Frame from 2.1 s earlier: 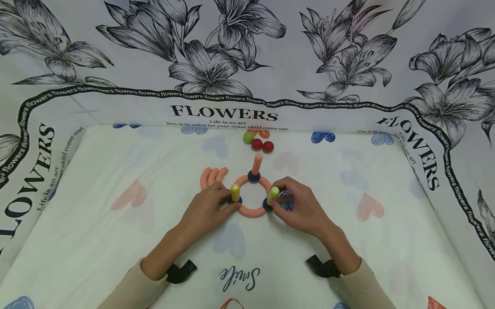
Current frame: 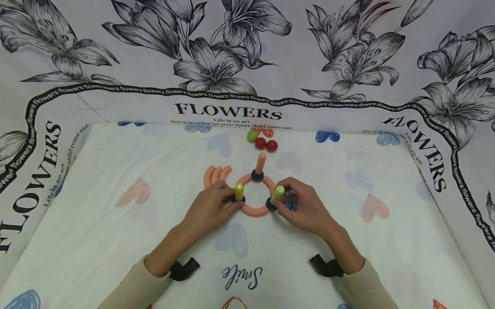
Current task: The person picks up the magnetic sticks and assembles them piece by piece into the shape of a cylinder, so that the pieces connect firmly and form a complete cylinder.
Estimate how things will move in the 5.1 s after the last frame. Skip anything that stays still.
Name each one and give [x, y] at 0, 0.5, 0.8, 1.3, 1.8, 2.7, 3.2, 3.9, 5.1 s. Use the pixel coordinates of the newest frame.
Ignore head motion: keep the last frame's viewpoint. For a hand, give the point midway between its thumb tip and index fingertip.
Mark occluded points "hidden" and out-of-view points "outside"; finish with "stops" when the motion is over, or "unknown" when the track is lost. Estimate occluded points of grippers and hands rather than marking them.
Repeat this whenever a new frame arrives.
right hand: [270, 199] [271, 198] [286, 177] [279, 150] [269, 143] [265, 148] [267, 149] [267, 150] [270, 145]

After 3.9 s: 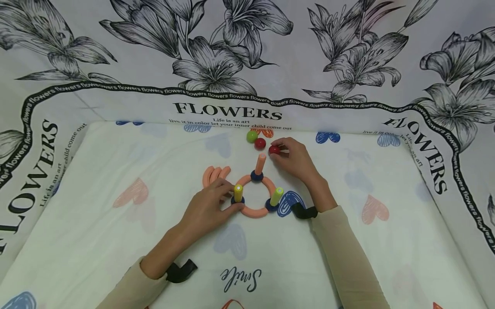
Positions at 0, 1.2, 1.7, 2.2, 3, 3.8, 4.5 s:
red magnetic ball: [274, 150] [276, 145] [278, 147] [263, 161] [242, 177] [239, 185] [239, 185]
right hand: [267, 151] [270, 145] [272, 147] [255, 164] [234, 183] [231, 191] [229, 190]

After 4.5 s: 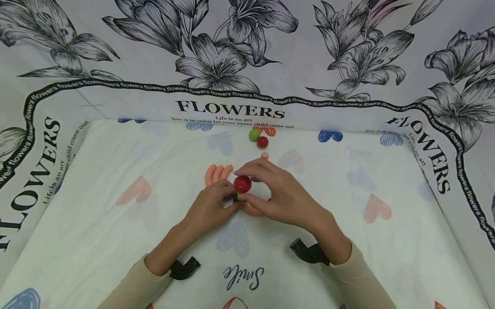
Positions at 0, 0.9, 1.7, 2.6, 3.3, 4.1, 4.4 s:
right hand: [233, 189] [275, 180] [269, 196] [269, 206] [270, 206] [273, 166] [269, 159]

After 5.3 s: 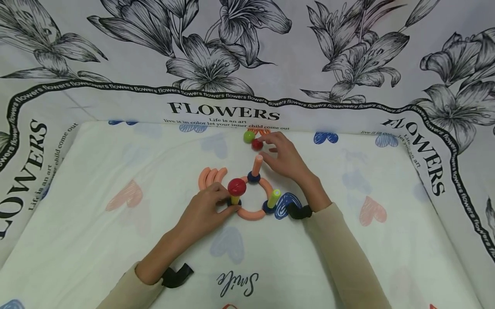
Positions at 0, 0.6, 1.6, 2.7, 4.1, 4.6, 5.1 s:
red magnetic ball: [258, 144] [257, 145] [262, 148] [265, 146] [258, 156] stops
right hand: [254, 147] [252, 146] [255, 149] [259, 146] [249, 161] [252, 159] [254, 156]

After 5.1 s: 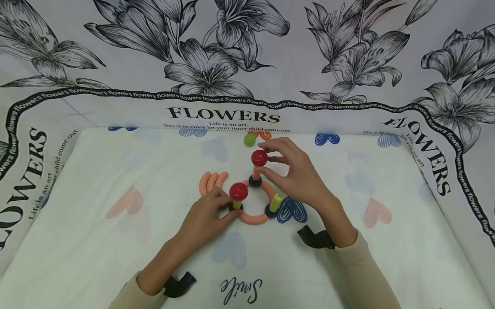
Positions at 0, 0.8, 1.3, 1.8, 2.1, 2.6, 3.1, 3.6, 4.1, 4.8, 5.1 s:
left hand: [234, 211] [234, 212] [234, 210] [234, 211] [235, 212] [234, 212] [230, 212] [216, 198] [199, 171] [200, 178] [199, 180]
right hand: [255, 159] [281, 186] [267, 214] stops

